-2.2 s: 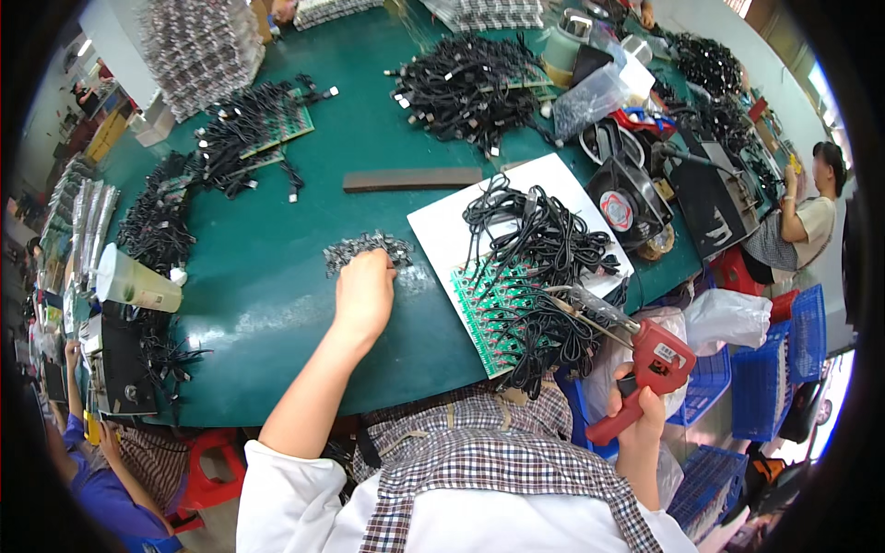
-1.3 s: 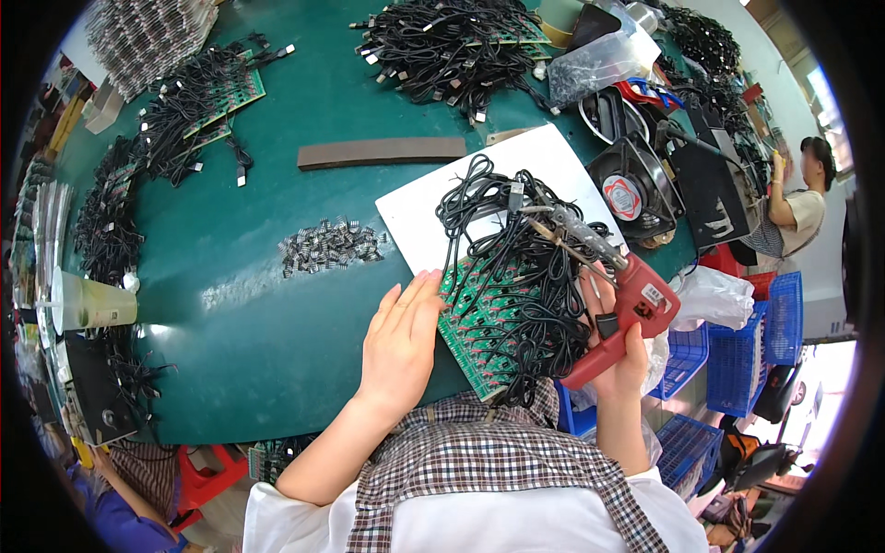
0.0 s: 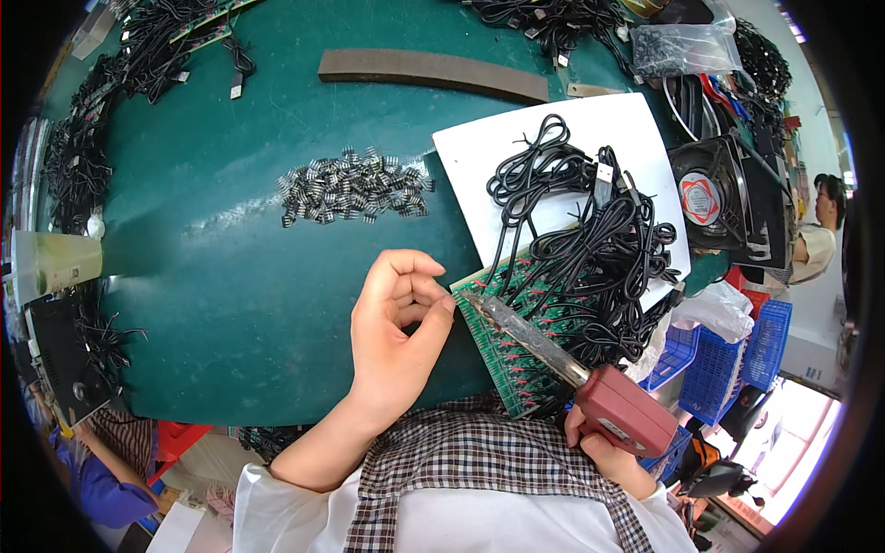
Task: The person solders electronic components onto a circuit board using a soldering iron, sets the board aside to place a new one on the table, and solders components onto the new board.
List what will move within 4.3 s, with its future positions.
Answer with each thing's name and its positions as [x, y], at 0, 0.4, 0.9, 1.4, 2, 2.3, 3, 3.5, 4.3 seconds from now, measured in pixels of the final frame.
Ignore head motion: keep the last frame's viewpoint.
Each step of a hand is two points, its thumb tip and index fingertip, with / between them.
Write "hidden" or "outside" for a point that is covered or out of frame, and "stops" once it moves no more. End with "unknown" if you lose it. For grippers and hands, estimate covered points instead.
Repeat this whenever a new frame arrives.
left hand: [444, 303]/[435, 270] [443, 301]/[432, 270] [444, 299]/[432, 267] [424, 297]/[408, 256] [367, 222]/[362, 206] [350, 218]/[350, 211] [395, 282]/[395, 272] [450, 315]/[444, 281] [451, 310]/[436, 279]
right hand: [560, 439]/[566, 405] [556, 439]/[572, 392] [563, 442]/[577, 386] [579, 446]/[587, 381] [598, 442]/[593, 376] unknown

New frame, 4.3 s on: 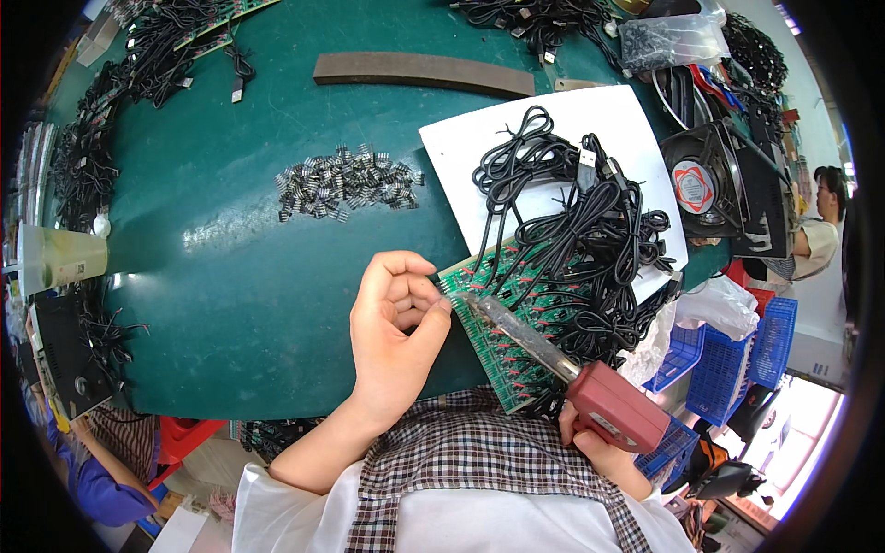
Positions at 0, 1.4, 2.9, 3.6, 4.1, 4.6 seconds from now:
left hand: [444, 300]/[428, 268] [348, 246]/[350, 239] [448, 321]/[439, 298] [447, 314]/[428, 299] [448, 313]/[429, 297] [400, 323]/[392, 290]
right hand: [557, 443]/[574, 377] [589, 443]/[586, 377] [582, 448]/[581, 385] [563, 445]/[571, 386] [560, 446]/[579, 387] [561, 448]/[571, 398]

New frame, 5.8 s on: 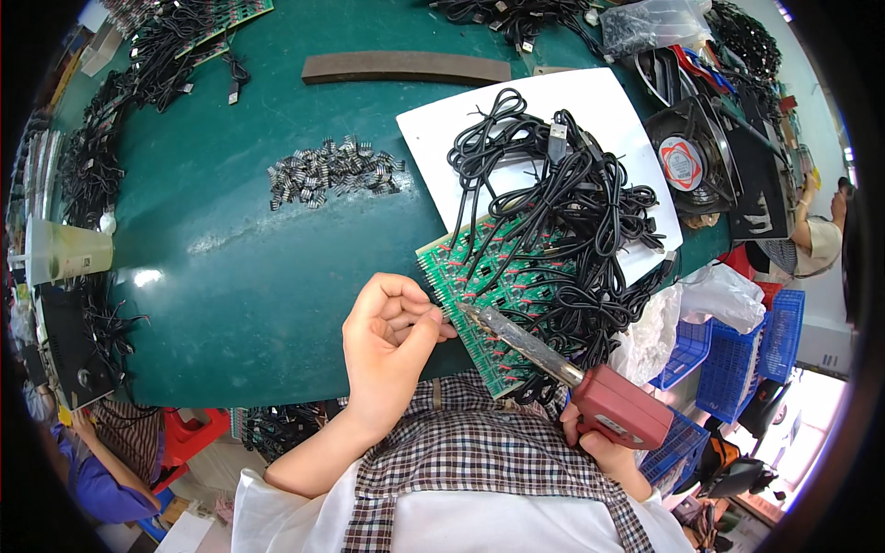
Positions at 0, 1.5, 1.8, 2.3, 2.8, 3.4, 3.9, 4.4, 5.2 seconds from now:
left hand: [435, 312]/[423, 302] [438, 309]/[423, 300] [373, 263]/[361, 226] [322, 217]/[309, 199] [311, 235]/[307, 231] [380, 318]/[384, 300] [385, 316]/[385, 309] [364, 305]/[357, 293] [443, 327]/[429, 308]
right hand: [575, 447]/[575, 378] [559, 443]/[569, 389] [554, 441]/[570, 388] [560, 442]/[576, 381] [562, 438]/[577, 378] [568, 442]/[580, 383] [575, 446]/[577, 385] stops

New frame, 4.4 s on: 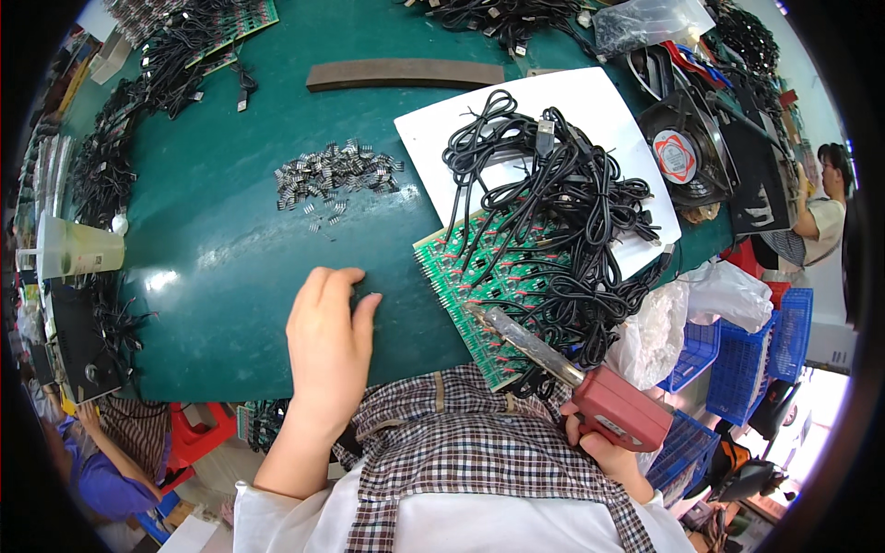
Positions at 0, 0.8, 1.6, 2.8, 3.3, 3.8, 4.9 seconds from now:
small pin connector: hidden hidden hidden hidden hidden [412, 316] [458, 329]
left hand: [366, 301]/[359, 289] [441, 321]/[428, 303] [443, 318]/[423, 301] [343, 270]/[327, 242] [326, 242]/[318, 232] [409, 319]/[408, 312] [449, 331]/[439, 312]

